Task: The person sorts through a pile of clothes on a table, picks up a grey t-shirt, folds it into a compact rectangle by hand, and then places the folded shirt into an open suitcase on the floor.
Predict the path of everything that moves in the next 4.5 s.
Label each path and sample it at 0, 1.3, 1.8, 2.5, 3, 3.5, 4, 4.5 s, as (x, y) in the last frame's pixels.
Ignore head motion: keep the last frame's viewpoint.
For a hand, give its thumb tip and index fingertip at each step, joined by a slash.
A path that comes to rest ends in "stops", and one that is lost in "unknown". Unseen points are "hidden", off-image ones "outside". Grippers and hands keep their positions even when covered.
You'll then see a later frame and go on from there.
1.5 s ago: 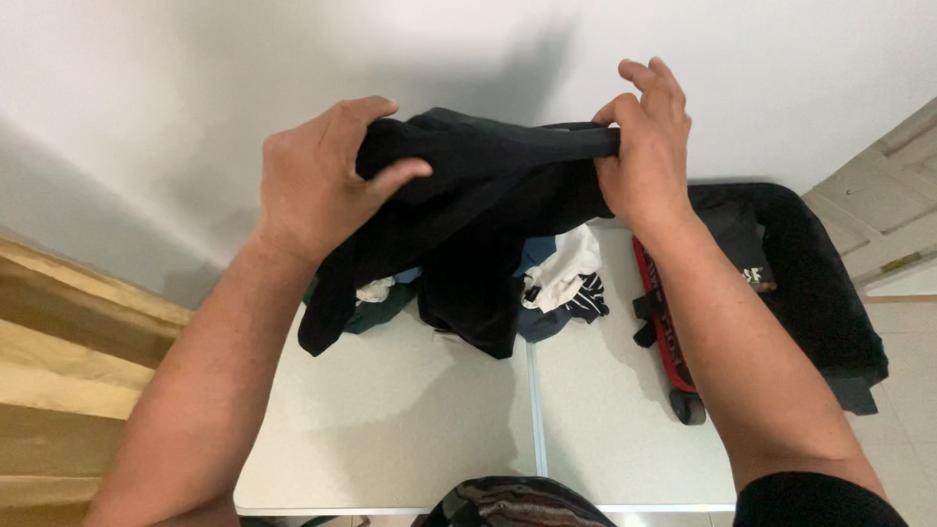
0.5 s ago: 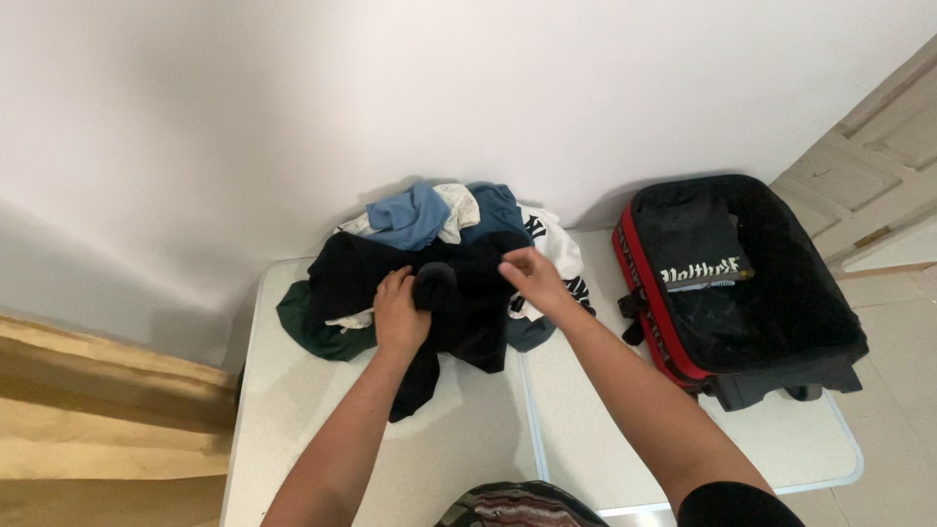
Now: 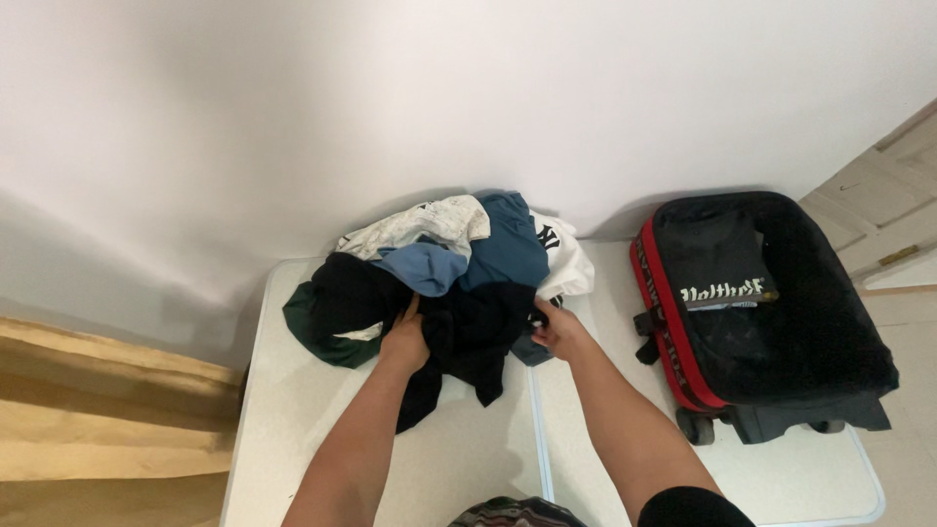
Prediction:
plain black shirt: (466, 337) (408, 415) stops
white NY logo shirt: (561, 261) hidden hidden (404, 341) stops
black and white striped shirt: (545, 310) hidden hidden (465, 157) (472, 143) (415, 75) (487, 250) (470, 285)
left hand: (418, 341)/(424, 322) (420, 355)/(418, 323) (427, 363)/(417, 325) (427, 212)/(363, 154) (250, 56)/(251, 13) outside (390, 266)/(399, 228) (460, 337)/(451, 303)

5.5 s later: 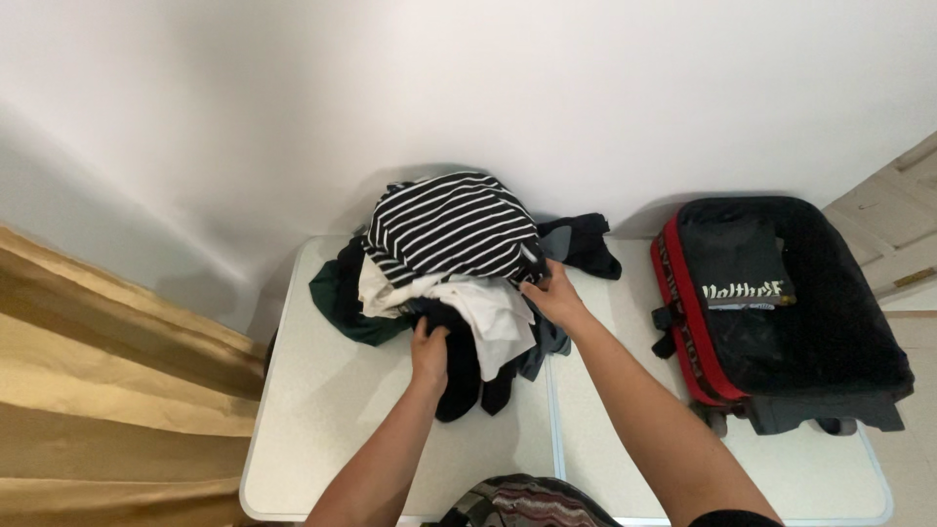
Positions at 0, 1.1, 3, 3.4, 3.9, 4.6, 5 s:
plain black shirt: (460, 363) (522, 293) (590, 346) (590, 346) hidden hidden hidden
white NY logo shirt: (476, 310) (476, 310) (476, 310) (476, 310) (529, 192) (463, 334) (463, 334)
black and white striped shirt: (451, 231) (439, 287) (439, 287) (439, 287) (521, 284) (546, 339) (546, 339)
grey t-shirt: (548, 334) (548, 334) (550, 205) (598, 228) stops
black graphic t-shirt: hidden hidden hidden (422, 305) (458, 150) (572, 152) (554, 232)
left hand: (445, 331)/(430, 317) (457, 220)/(434, 185) (456, 348)/(452, 340) (454, 321)/(454, 310) (466, 167)/(455, 151) (508, 103)/(512, 90) (529, 190)/(538, 169)
right hand: (524, 284)/(545, 260) (516, 351)/(521, 333) (577, 46)/(554, 39) (549, 228)/(533, 225) (554, 283)/(572, 262) (521, 292)/(565, 243) (547, 264)/(593, 211)

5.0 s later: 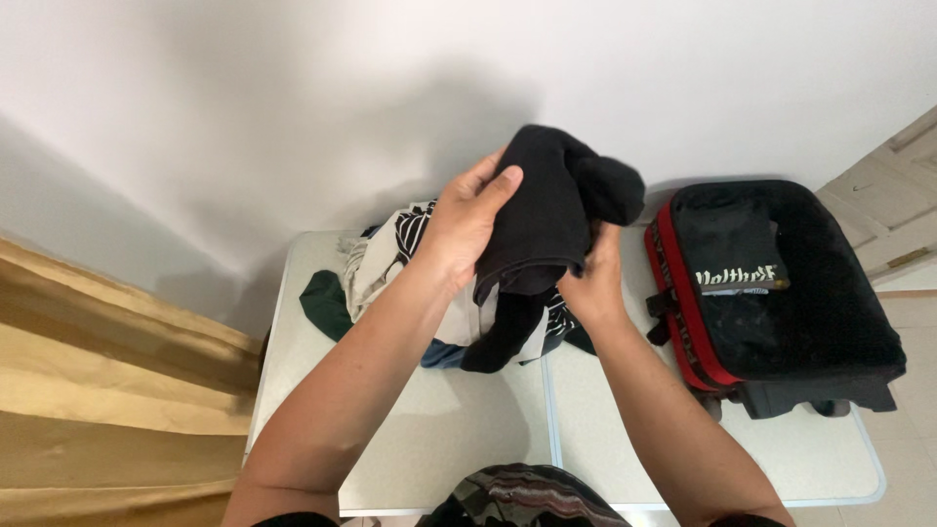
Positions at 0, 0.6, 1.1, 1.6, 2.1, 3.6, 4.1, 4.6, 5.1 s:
white NY logo shirt: (461, 315) (461, 315) (461, 315) (461, 315) (461, 315) (562, 241) (503, 314) stops
black graphic t-shirt: (545, 212) (550, 232) (503, 235) (483, 231) (374, 222) stops
light blue shirt: (444, 354) (444, 354) (444, 354) (444, 354) (432, 341) (448, 233) (441, 248) (420, 286) (423, 294)
teal shirt: hidden (396, 323) (396, 323) (396, 323) (393, 316) (465, 134) (506, 197) (555, 93) (565, 134)
left hand: (515, 168)/(526, 147) (462, 243)/(458, 206) (299, 131)/(315, 154) (317, 190)/(305, 173) (406, 317)/(387, 305) (403, 90)/(404, 75) (394, 164)/(405, 156) (363, 254)/(379, 249) (367, 255)/(384, 251)
right hand: (537, 244)/(583, 189) (677, 149)/(689, 135) (770, 145)/(765, 133) (663, 189)/(685, 168) (548, 331)/(550, 324) (572, 291)/(610, 241) (542, 190)/(529, 174) outside (620, 40)/(623, 37)

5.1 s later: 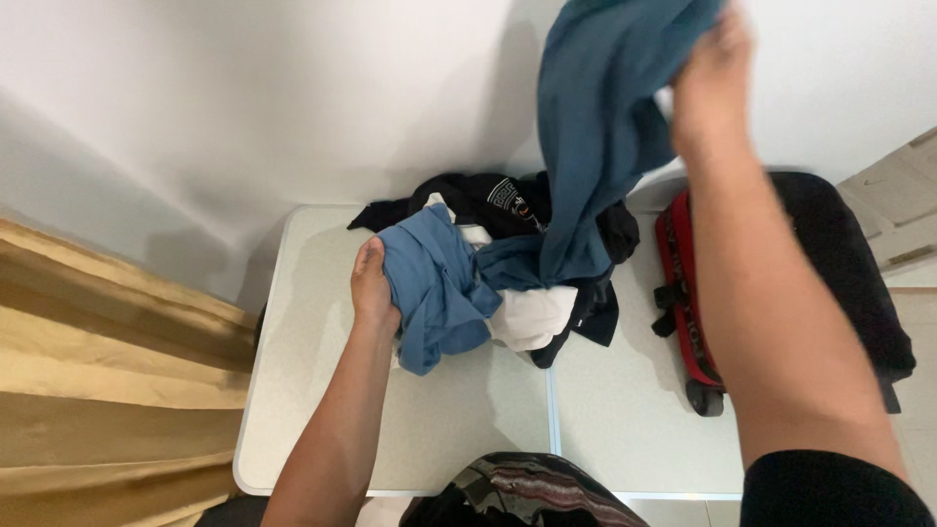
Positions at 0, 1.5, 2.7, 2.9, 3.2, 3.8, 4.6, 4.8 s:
light blue shirt: (436, 285) (520, 125) (578, 253) stops
teal shirt: (600, 124) (577, 227) stops
dark green shirt: hidden (432, 318) (490, 97) (501, 142) (509, 177) stops
off-white Under Armour t-shirt: (369, 264) (369, 264) (369, 264) (427, 316) (428, 304) (431, 283) (482, 307) (481, 254)
left hand: (373, 239)/(389, 234) (410, 317)/(406, 297) (409, 353)/(405, 347) (413, 356)/(407, 346) (412, 324)/(415, 321) (381, 206)/(393, 206) (437, 249)/(438, 232) (366, 186)/(377, 170)
right hand: (662, 25)/(664, 22) (618, 20)/(622, 30) outside unknown

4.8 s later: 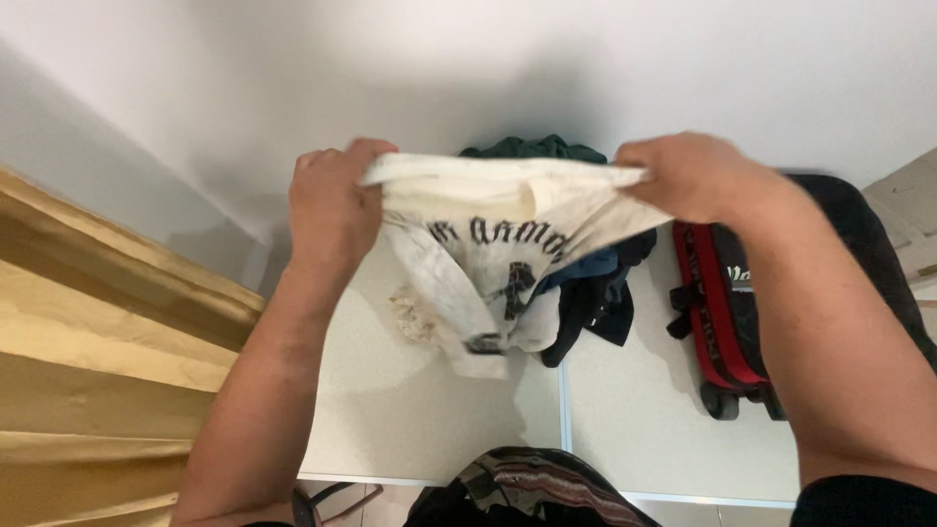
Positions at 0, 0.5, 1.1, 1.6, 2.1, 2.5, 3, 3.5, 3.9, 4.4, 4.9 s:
white NY logo shirt: (534, 325) (534, 325) (534, 325) (534, 325) (534, 325) (534, 325) (534, 325) (534, 325) (509, 279) (500, 202) (486, 294)
black and white striped shirt: hidden hidden hidden hidden hidden hidden hidden hidden hidden (632, 46) (444, 279)
grey t-shirt: (630, 169) (630, 169) (630, 169) (630, 169) (630, 169) (630, 169) (630, 169) (630, 169) (634, 215) (707, 54) (500, 236)
black graphic t-shirt: (583, 307) (583, 307) (583, 307) (583, 307) (583, 307) (583, 307) (583, 307) (583, 307) (590, 203) (526, 35) (378, 199)
off-white Under Armour t-shirt: (490, 242) (501, 239) (516, 226) (542, 257) (547, 274) (550, 262) (465, 296) (453, 363) (450, 365) (447, 371) (449, 374)
left hand: (381, 179)/(392, 163) (329, 148)/(331, 123) (345, 72)/(352, 58) (381, 250)/(376, 234) (443, 268)/(440, 253) (477, 297)/(476, 284) (427, 279)/(457, 277) (458, 403)/(459, 409) stops
right hand: (620, 196)/(620, 184) (765, 129)/(739, 114) (724, 14)/outside (624, 279)/(642, 269) (627, 371)/(641, 366) (652, 323)/(659, 328) (502, 375)/(505, 377) (585, 267)/(578, 281) (601, 206)/(578, 205) (592, 32)/outside (458, 277)/(463, 246)

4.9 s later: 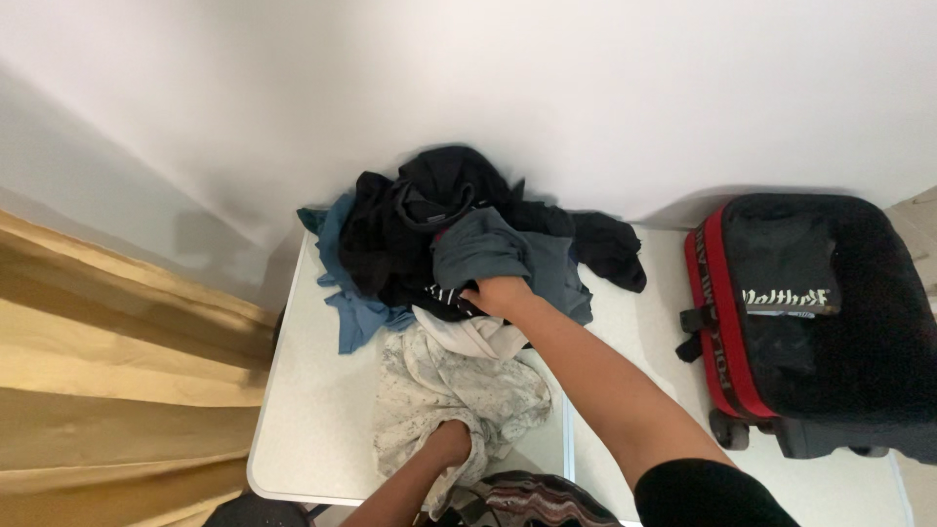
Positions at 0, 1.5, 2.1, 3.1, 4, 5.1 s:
plain black shirt: hidden hidden hidden hidden (581, 178) (445, 214)
grey t-shirt: (512, 261) (568, 265) (568, 265) (533, 281) (627, 20) (701, 120)
off-white Under Armour t-shirt: (454, 398) (482, 207) (452, 192) stops
navy-black garment: (603, 246) (603, 280) (656, 166) (679, 255) stops
left hand: (464, 427)/(466, 433) (535, 321)/(526, 261) (454, 272)/(474, 247) (450, 263)/(461, 241) (488, 275)/(481, 244) (463, 225)/(429, 213)
right hand: (466, 295)/(471, 264) (598, 309)/(606, 309) (699, 180)/(687, 167) (546, 276)/(553, 269) outside outside

